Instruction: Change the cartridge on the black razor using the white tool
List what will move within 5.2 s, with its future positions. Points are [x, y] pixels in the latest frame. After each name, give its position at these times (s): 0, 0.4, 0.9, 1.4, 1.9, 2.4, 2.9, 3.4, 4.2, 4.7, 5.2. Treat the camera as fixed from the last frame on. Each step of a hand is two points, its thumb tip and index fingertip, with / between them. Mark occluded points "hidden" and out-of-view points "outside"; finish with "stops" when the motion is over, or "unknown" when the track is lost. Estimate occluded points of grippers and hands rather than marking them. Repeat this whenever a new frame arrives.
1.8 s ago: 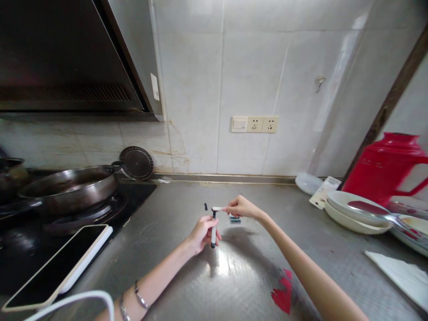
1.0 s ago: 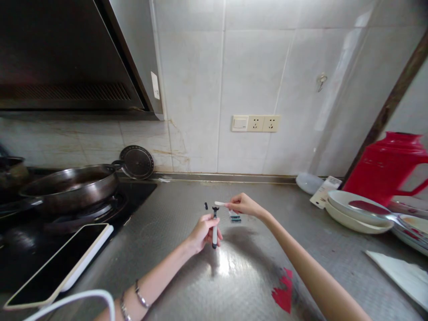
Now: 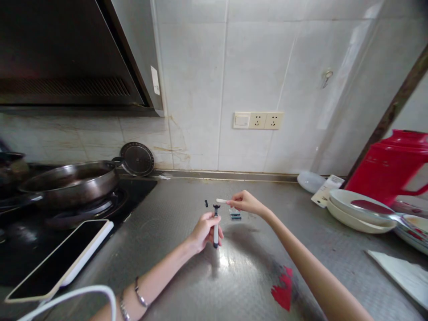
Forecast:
black and silver razor handle: [216, 227] [215, 227] [216, 229] [216, 229] [216, 229] [217, 229] [218, 229] [215, 212] [216, 213] [215, 217] [213, 215]
white toothbrush-like tool: [229, 202] [227, 203] [226, 205] [227, 206] [229, 204] [229, 205] [233, 201] [232, 202] [230, 205] [231, 209] [237, 197]
left hand: [221, 217]/[220, 220] [221, 216]/[219, 220] [223, 218]/[221, 221] [222, 219]/[221, 220] [223, 219]/[221, 221] [222, 219]/[221, 221] [224, 219]/[223, 221] [221, 213]/[221, 213] [221, 216]/[224, 213] [222, 217]/[223, 216] [218, 211]/[216, 210]
right hand: [226, 203]/[233, 210] [224, 204]/[232, 212] [224, 204]/[232, 213] [225, 207]/[235, 214] [227, 204]/[235, 212] [228, 205]/[235, 212] [231, 201]/[240, 210] [235, 204]/[226, 202] [232, 208]/[225, 208] [233, 211]/[226, 212] [237, 204]/[228, 199]

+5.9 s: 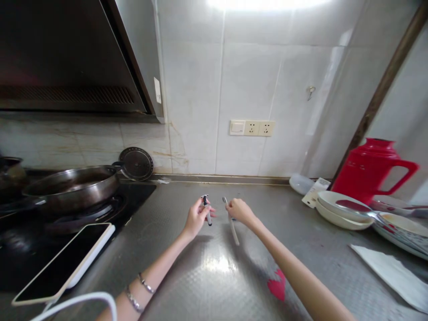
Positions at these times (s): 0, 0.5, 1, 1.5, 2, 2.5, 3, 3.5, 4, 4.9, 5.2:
black and silver razor handle: [207, 211] [207, 211] [208, 213] [213, 219] [213, 219] [214, 220] stops
white toothbrush-like tool: [231, 223] [218, 233] [228, 227] stops
left hand: [212, 205]/[209, 204] [211, 206]/[209, 205] [213, 208]/[210, 208] [217, 213]/[214, 213] [218, 214]/[215, 213] stops
right hand: [228, 206]/[230, 212] [220, 216]/[220, 215] [230, 208]/[230, 210] [236, 214]/[233, 216] [235, 215]/[233, 217] [235, 215]/[233, 217] [236, 215]/[234, 218] [237, 214]/[235, 218] [237, 213]/[234, 217] [236, 208]/[233, 212] [233, 210]/[232, 212]

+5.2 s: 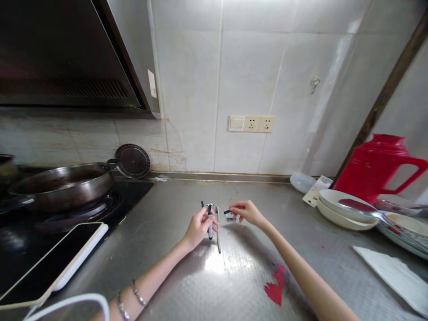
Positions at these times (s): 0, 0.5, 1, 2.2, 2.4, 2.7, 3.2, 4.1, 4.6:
black and silver razor handle: [210, 222] [210, 222] [211, 222] [217, 229] [216, 229] [217, 229] [218, 231] [213, 227] [206, 218]
black and green razor cartridge: [228, 211] [226, 208] [223, 205] [217, 208] [217, 208] [217, 208] [218, 210] [216, 204] [204, 199]
left hand: [215, 216]/[213, 215] [215, 216]/[213, 216] [220, 221]/[213, 217] [229, 231]/[216, 230] [229, 231]/[216, 230] [229, 231]/[217, 230] [229, 229]/[217, 230] [222, 218]/[217, 221] [209, 206]/[215, 208]
right hand: [230, 209]/[229, 211] [229, 211]/[227, 208] [228, 208]/[225, 205] [224, 212]/[221, 209] [224, 212]/[221, 209] [223, 213]/[222, 210] [224, 215]/[223, 213] [226, 203]/[222, 204] [207, 223]/[209, 234]

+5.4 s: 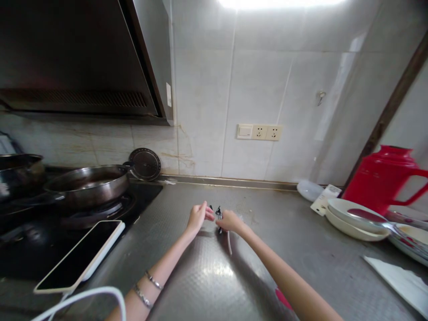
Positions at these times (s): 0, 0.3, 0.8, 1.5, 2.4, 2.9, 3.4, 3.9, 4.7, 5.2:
black and green razor cartridge: [211, 207] [211, 207] [211, 207] [211, 207] [234, 192] [236, 193] [238, 205] [238, 196] [235, 199] [239, 211]
left hand: [207, 201]/[213, 213] [207, 202]/[212, 213] [209, 213]/[212, 205] [214, 210]/[214, 205] [228, 191]/[235, 191] [231, 192]/[236, 193] [236, 200]/[240, 203] [236, 199]/[237, 200] [233, 200]/[232, 202] [230, 198]/[230, 200]
right hand: [219, 222]/[221, 224] [220, 223]/[220, 224] [240, 202]/[242, 211] [248, 190]/[251, 201] [242, 195]/[238, 193] [240, 197]/[236, 193] [240, 201]/[236, 202] [241, 194]/[241, 195] [240, 200]/[237, 199] [245, 211]/[244, 213]

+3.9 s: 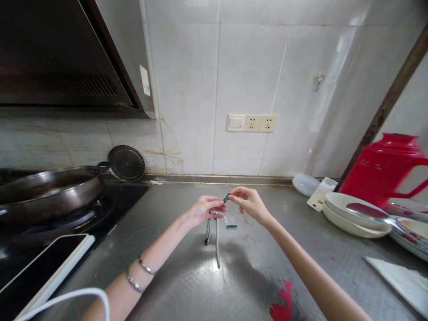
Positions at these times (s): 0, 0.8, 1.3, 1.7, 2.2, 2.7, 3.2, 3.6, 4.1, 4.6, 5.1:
black and green razor cartridge: [226, 198] [223, 201] [229, 214] [230, 220] stops
right hand: [229, 197]/[229, 198] [228, 203]/[226, 202] [235, 213]/[235, 216] [236, 220]/[235, 221] [236, 221]/[234, 223] [235, 219]/[234, 221] [231, 221]/[229, 222] stops

